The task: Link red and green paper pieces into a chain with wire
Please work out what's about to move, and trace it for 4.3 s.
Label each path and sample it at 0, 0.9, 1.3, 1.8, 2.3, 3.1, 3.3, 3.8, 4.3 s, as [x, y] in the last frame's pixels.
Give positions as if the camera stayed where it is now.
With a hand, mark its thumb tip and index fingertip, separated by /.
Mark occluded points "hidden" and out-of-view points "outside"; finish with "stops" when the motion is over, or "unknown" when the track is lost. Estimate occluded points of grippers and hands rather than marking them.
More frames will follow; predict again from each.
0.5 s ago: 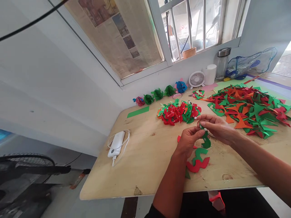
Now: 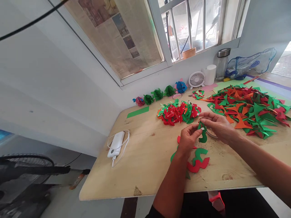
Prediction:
green wavy paper piece: [203, 133] [196, 129] stops
left hand: [205, 129]/[204, 126] [198, 126]/[195, 121] [199, 127]/[196, 120] [199, 127]/[198, 121] [196, 126]/[197, 124] [194, 125]/[196, 125] [194, 125]/[197, 125] [197, 126]/[198, 124] [198, 127]/[198, 123]
right hand: [201, 120]/[199, 117] [200, 119]/[200, 121] [199, 121]/[199, 124] stops

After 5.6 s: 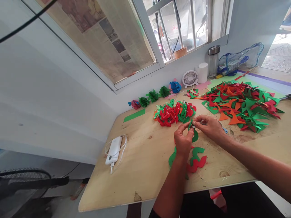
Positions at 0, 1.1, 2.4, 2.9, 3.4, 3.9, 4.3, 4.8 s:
green wavy paper piece: [193, 131] [193, 129] [192, 129] [192, 130] [191, 128] [191, 126] [189, 125] [187, 126]
left hand: [194, 128]/[192, 122] [192, 126]/[193, 123] [192, 124]/[194, 128] [192, 125]/[195, 125] [191, 127]/[189, 121] [194, 127]/[195, 128] [192, 127]/[193, 129] [189, 127]/[191, 128]

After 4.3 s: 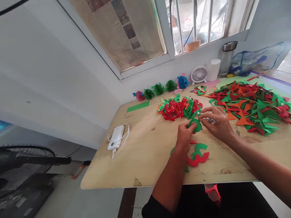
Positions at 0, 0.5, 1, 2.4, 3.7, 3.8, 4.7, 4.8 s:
right hand: [200, 119]/[200, 120] [199, 122]/[197, 123] [199, 123]/[197, 125] [199, 122]/[199, 122] [199, 121]/[198, 121] [199, 120]/[197, 121] [199, 119]/[199, 122] [199, 120]/[199, 122]

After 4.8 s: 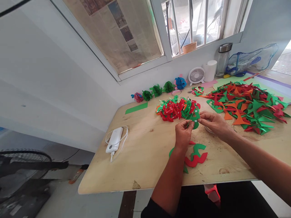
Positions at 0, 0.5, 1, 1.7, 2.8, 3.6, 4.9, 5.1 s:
left hand: [196, 121]/[198, 124] [197, 121]/[197, 126] [196, 122]/[197, 125] [195, 122]/[197, 126] [195, 121]/[196, 123] [190, 117]/[196, 122] [199, 124]/[201, 125] [198, 124]/[201, 125]
right hand: [196, 120]/[197, 123] [196, 121]/[196, 123] [196, 122]/[194, 122] [197, 121]/[196, 122] [197, 122]/[197, 124] [196, 121]/[197, 122] [203, 112]/[204, 116] [201, 114]/[203, 117]

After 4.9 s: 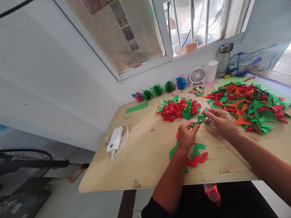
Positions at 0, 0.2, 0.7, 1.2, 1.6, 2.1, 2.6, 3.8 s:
green wavy paper piece: [201, 118] [200, 118] [200, 116] [195, 110] [193, 107] hidden hidden hidden
red wavy paper piece: [178, 136] [178, 136] [178, 136] [178, 136] [178, 136] [178, 136] [178, 136] [184, 139]
left hand: [200, 124]/[202, 125] [199, 123]/[201, 124] [197, 121]/[200, 123] [185, 119]/[186, 117] [182, 119]/[182, 117] [178, 119]/[179, 115] [177, 118]/[180, 115] [164, 119]/[162, 116]
right hand: [204, 112]/[205, 116] [202, 114]/[204, 117] [199, 118]/[203, 122] unknown

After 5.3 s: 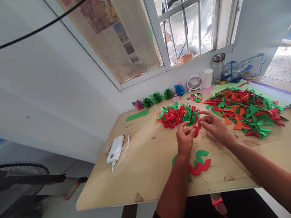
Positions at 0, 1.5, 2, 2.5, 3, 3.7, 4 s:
red wavy paper piece: [197, 129] [195, 131] [193, 132] stops
left hand: [197, 128]/[190, 123] [196, 129]/[191, 123] [192, 128]/[186, 121] [188, 128]/[184, 121] stops
right hand: [199, 122]/[198, 114] [195, 125]/[194, 116] [194, 127]/[192, 119] [193, 128]/[191, 126] stops

